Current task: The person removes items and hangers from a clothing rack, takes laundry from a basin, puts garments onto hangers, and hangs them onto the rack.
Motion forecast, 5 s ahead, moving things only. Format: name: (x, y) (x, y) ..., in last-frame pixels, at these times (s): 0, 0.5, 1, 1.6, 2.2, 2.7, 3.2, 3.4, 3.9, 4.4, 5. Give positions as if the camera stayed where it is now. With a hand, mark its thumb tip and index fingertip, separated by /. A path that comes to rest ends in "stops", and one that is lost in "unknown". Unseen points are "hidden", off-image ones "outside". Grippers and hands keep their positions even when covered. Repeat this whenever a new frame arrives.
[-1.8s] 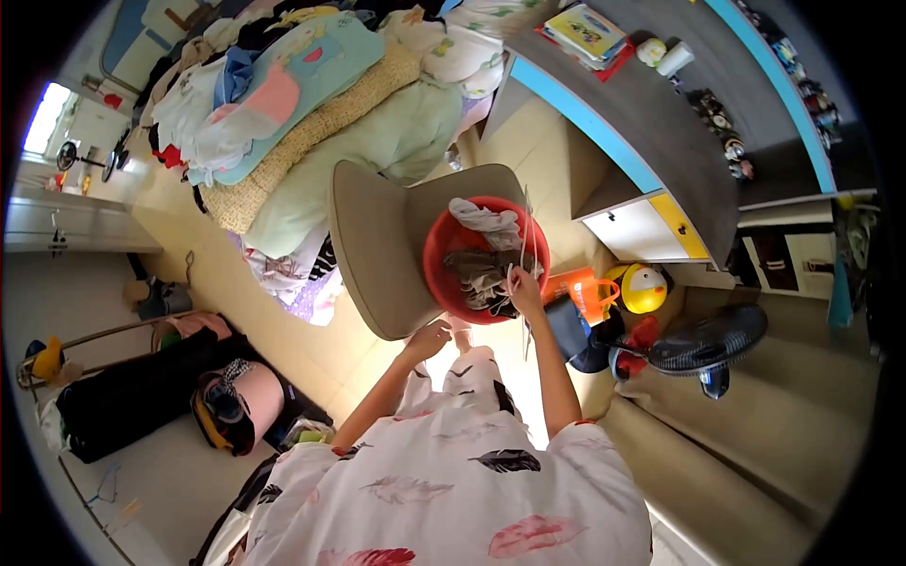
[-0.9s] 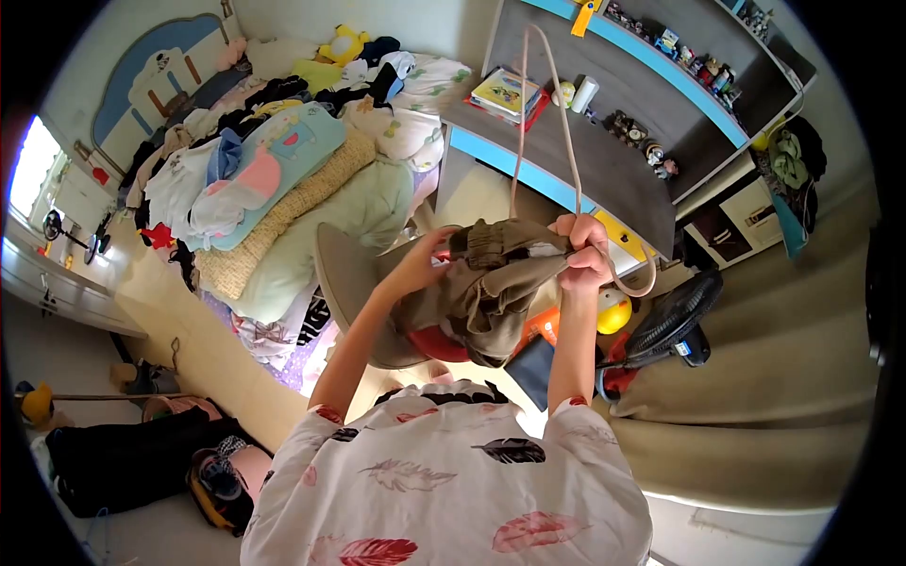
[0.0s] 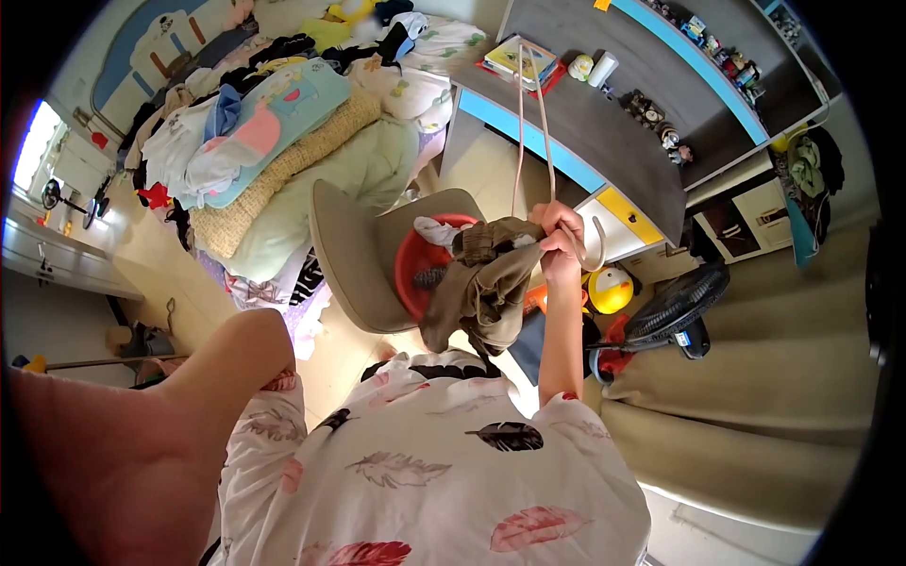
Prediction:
brown shorts: (484, 283) (481, 282) (482, 279) (490, 282) (472, 285) (475, 288) (477, 278) (503, 270) (507, 239) (512, 259) (451, 259)
pink plastic hanger: (544, 184) (543, 188) (544, 179) (548, 183) (535, 181) (543, 191) (544, 186) (571, 169) (600, 143) (589, 147) (544, 178)
right hand: (546, 247)/(554, 238) (547, 248)/(556, 240) (550, 243)/(559, 233) (553, 247)/(562, 236) (544, 246)/(550, 236) (550, 253)/(557, 244) (550, 244)/(559, 237) (574, 227)/(583, 221) (619, 212)/(622, 205) (618, 210)/(615, 204) (528, 180)/(532, 184)

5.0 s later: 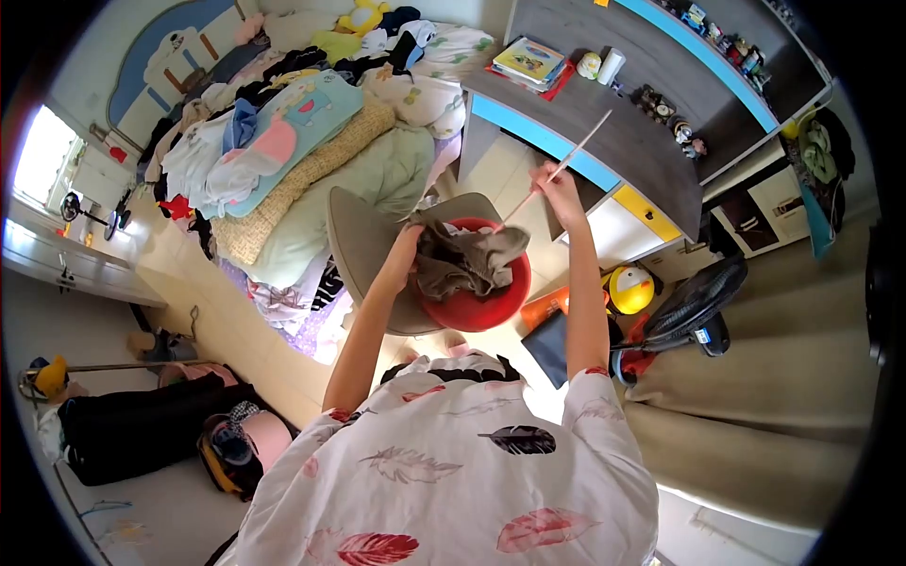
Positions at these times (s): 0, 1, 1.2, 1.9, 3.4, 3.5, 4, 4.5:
brown shorts: (464, 259) (471, 272) (472, 274) (501, 216) (532, 405) (506, 407) (427, 478) (316, 449)
pink plastic hanger: (552, 175) (504, 293) (533, 302) (635, 149) outside outside outside outside
left hand: (426, 227)/(433, 228) (486, 276)/(478, 240) (477, 283)/(495, 255) (539, 157)/(534, 129) outside/(417, 549) outside outside (266, 565)/outside
right hand: (536, 178)/(540, 182) (506, 281)/(502, 277) (535, 291)/(524, 282) (554, 275)/(566, 248) (762, 481)/(745, 442) (705, 550)/(705, 498) outside outside

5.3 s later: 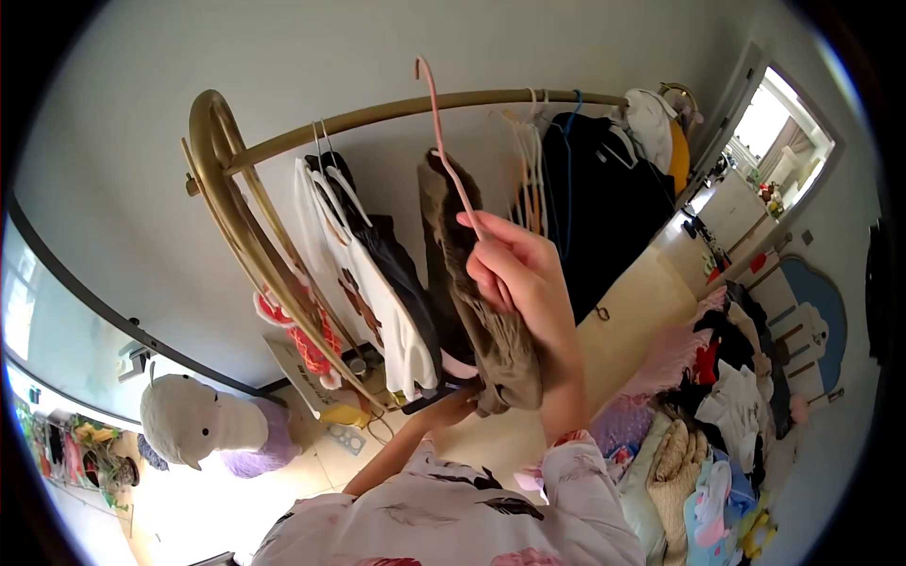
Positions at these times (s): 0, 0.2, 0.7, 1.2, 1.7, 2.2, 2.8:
brown shorts: (474, 297) (432, 285) (434, 285) (434, 285) (434, 285) hidden hidden
pink plastic hanger: (457, 187) (398, 178) (398, 199) (398, 199) hidden hidden hidden
white wire hanger: (539, 177) (539, 177) (540, 156) (548, 202) (556, 463) outside outside
left hand: (479, 411)/(483, 400) (454, 386)/(458, 376) (447, 367)/(452, 385) (481, 383)/(484, 380) (562, 471)/(574, 462) outside outside
right hand: (490, 258)/(469, 235) (418, 221)/(403, 204) (516, 176)/(526, 169) (562, 232)/(572, 240) (583, 515)/(579, 516) outside outside

